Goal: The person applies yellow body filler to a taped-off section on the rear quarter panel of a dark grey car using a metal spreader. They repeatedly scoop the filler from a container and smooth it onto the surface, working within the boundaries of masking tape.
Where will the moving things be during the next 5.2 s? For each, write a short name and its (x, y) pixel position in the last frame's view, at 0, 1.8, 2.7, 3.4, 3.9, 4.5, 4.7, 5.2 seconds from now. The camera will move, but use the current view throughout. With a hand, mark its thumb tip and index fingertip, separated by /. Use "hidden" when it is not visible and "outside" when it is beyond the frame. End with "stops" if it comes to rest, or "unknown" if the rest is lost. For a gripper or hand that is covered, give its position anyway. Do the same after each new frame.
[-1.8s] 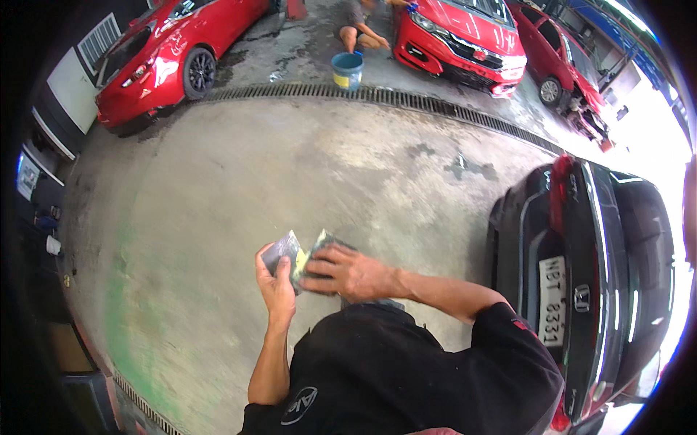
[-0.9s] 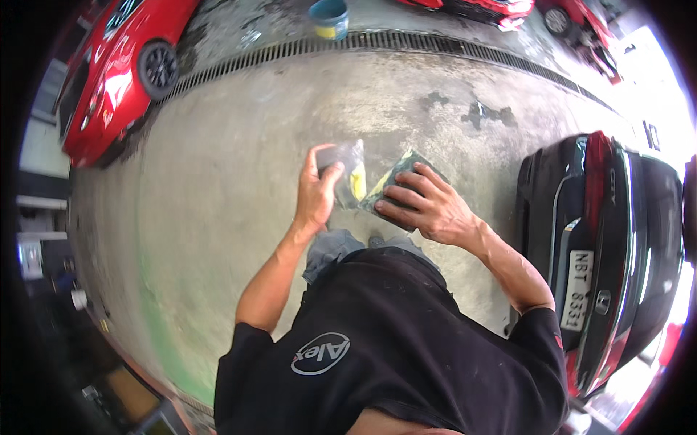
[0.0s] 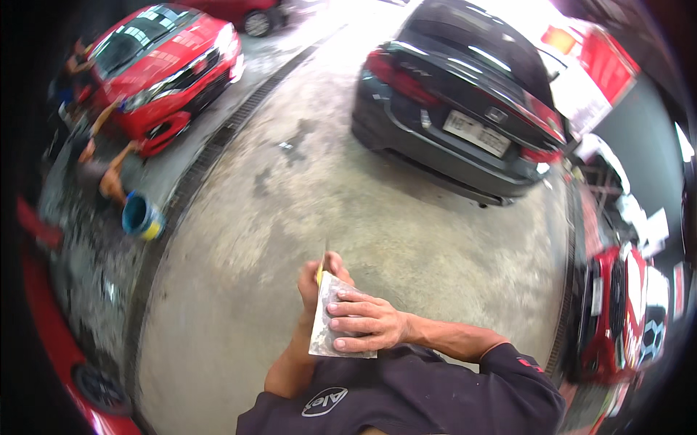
metal spreader with yellow filler blob: (322, 266) outside outside outside outside outside hidden hidden
metal filler spreader: (340, 318) outside outside outside outside hidden hidden hidden
left hand: (317, 260)/(333, 267) outside outside outside outside outside unknown
right hand: (349, 337)/(336, 340) outside outside outside outside unknown

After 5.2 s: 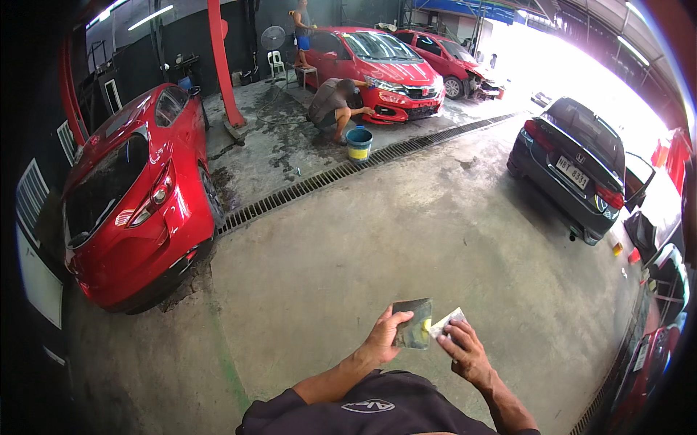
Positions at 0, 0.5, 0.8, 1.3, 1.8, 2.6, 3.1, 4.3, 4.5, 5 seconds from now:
metal spreader with yellow filler blob: (413, 324) (433, 320) (427, 301) (451, 324) (426, 317) (414, 349) (424, 318) (420, 321) (428, 319) (432, 317)
metal filler spreader: (449, 327) (454, 330) (467, 336) (482, 332) (449, 345) (434, 330) (479, 327) (456, 321) (448, 332) (455, 333)
left hand: (410, 312)/(414, 303) (431, 318)/(435, 308) (426, 294)/(426, 287) (447, 315)/(450, 309) (421, 307)/(421, 295) (420, 319)/(431, 327) (424, 306)/(432, 299) (416, 311)/(419, 304) (424, 319)/(428, 310) (433, 311)/(438, 300)
right hand: (449, 358)/(440, 336) (455, 351)/(440, 333) (462, 361)/(449, 342) (482, 341)/(485, 325) (448, 367)/(433, 352) (441, 346)/(442, 340) (477, 332)/(482, 325) (461, 342)/(453, 323) (447, 355)/(431, 339) (449, 364)/(441, 346)

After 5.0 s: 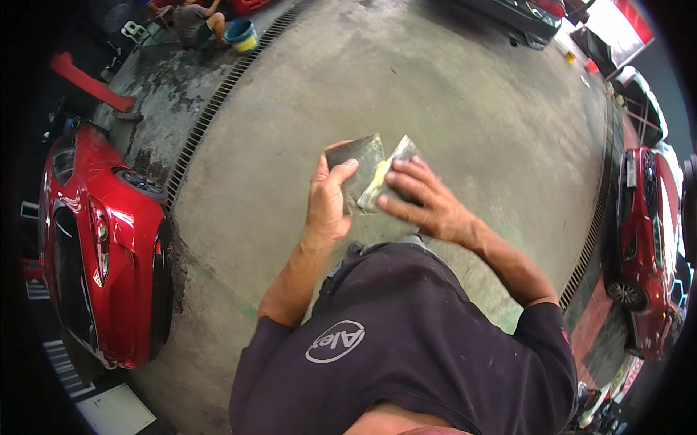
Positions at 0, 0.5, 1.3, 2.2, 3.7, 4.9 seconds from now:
metal spreader with yellow filler blob: (357, 169) (373, 176) (358, 167) (353, 168) (498, 148) hidden
metal filler spreader: (392, 178) (416, 178) (374, 218) (388, 178) (540, 152) (588, 121)
left hand: (353, 161)/(355, 144) (368, 170)/(371, 154) (348, 161)/(360, 167) (347, 165)/(347, 153) (497, 131)/(500, 130) (579, 120)/(583, 127)
right hand: (406, 217)/(380, 202) (423, 220)/(395, 202) (393, 239)/(375, 234) (396, 213)/(365, 199) (540, 172)/(546, 159) (589, 131)/(593, 126)

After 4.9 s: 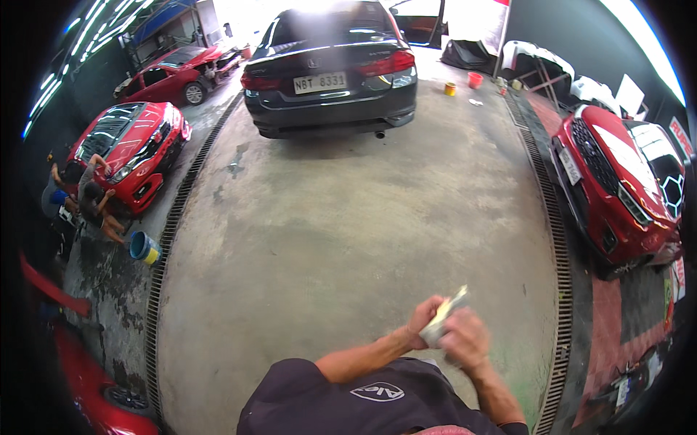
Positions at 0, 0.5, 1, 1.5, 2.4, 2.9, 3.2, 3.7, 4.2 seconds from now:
metal spreader with yellow filler blob: hidden (406, 240) (416, 185) (451, 156) (441, 112) (459, 100) (472, 95) (479, 84) (464, 78)
metal filler spreader: (444, 319) (456, 240) (457, 199) (476, 163) (449, 105) (482, 91) (487, 95) (487, 82) (476, 67)
left hand: (441, 298)/(448, 310) (403, 229)/(408, 222) (412, 177)/(407, 171) (451, 149)/(450, 147) (439, 109)/(438, 107) (456, 96)/(454, 96) (471, 95)/(470, 93) (477, 80)/(477, 81) (462, 74)/(462, 75)
right hand: (451, 331)/(453, 329) (456, 235)/(457, 231) (463, 217)/(447, 203) (477, 184)/(472, 164) (456, 121)/(447, 103) (484, 95)/(480, 88) (488, 105)/(480, 93) (489, 92)/(484, 80) (479, 73)/(476, 67)

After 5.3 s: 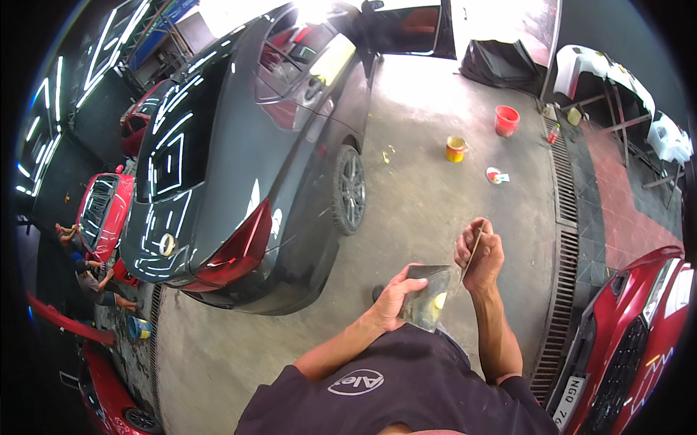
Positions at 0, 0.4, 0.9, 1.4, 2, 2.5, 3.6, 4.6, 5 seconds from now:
metal spreader with yellow filler blob: (426, 296) (425, 226) (413, 161) (397, 129) (409, 93) (391, 80) (350, 66) (353, 58) (338, 57)
metal filler spreader: (470, 257) (475, 203) (415, 170) (419, 129) (428, 85) (416, 81) (359, 61) (364, 52) (356, 58)
left hand: (421, 277)/(427, 263) (418, 210)/(424, 203) (408, 154)/(408, 148) (394, 130)/(393, 126) (403, 86)/(400, 86) (388, 78)/(384, 74) (347, 65)/(343, 65) (350, 56)/(346, 58) (337, 57)/(331, 58)
right hand: (475, 238)/(469, 224) (483, 232)/(474, 211) (431, 194)/(409, 177) (429, 148)/(406, 136) (439, 96)/(427, 86) (427, 91)/(407, 83) (373, 66)/(359, 60) (375, 57)/(362, 48) (368, 59)/(352, 59)

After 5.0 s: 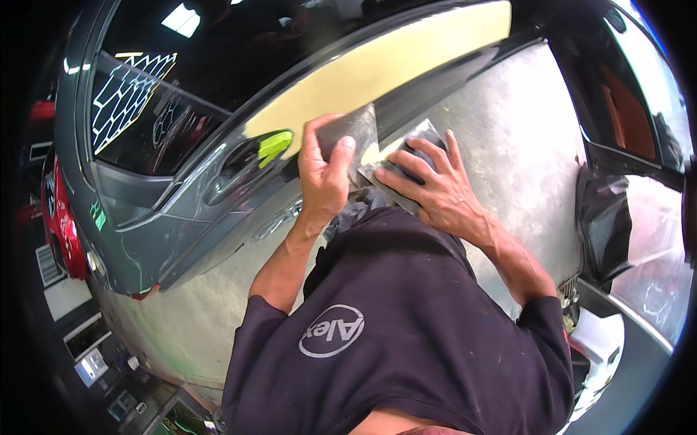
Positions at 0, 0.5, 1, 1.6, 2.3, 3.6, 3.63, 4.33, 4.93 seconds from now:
metal spreader with yellow filler blob: (351, 141) (212, 175) (197, 187) (190, 192) (189, 189) (208, 163) (208, 164) (210, 166) (216, 147)
metal filler spreader: (405, 166) (387, 150) (338, 123) (337, 112) (331, 100) (349, 89) (345, 90) (366, 81) (394, 66)
left hand: (344, 141)/(335, 119) (188, 174)/(180, 154) (172, 189)/(167, 170) (169, 193)/(160, 176) (167, 187)/(161, 171) (185, 161)/(177, 144) (185, 161)/(177, 145) (186, 162)/(178, 145) (196, 137)/(184, 122)
right hand: (424, 196)/(382, 175) (423, 138)/(383, 138) (331, 153)/(328, 118) (329, 143)/(321, 116) (321, 131)/(313, 106) (334, 124)/(325, 93) (330, 124)/(321, 94) (353, 112)/(346, 82) (380, 96)/(373, 67)

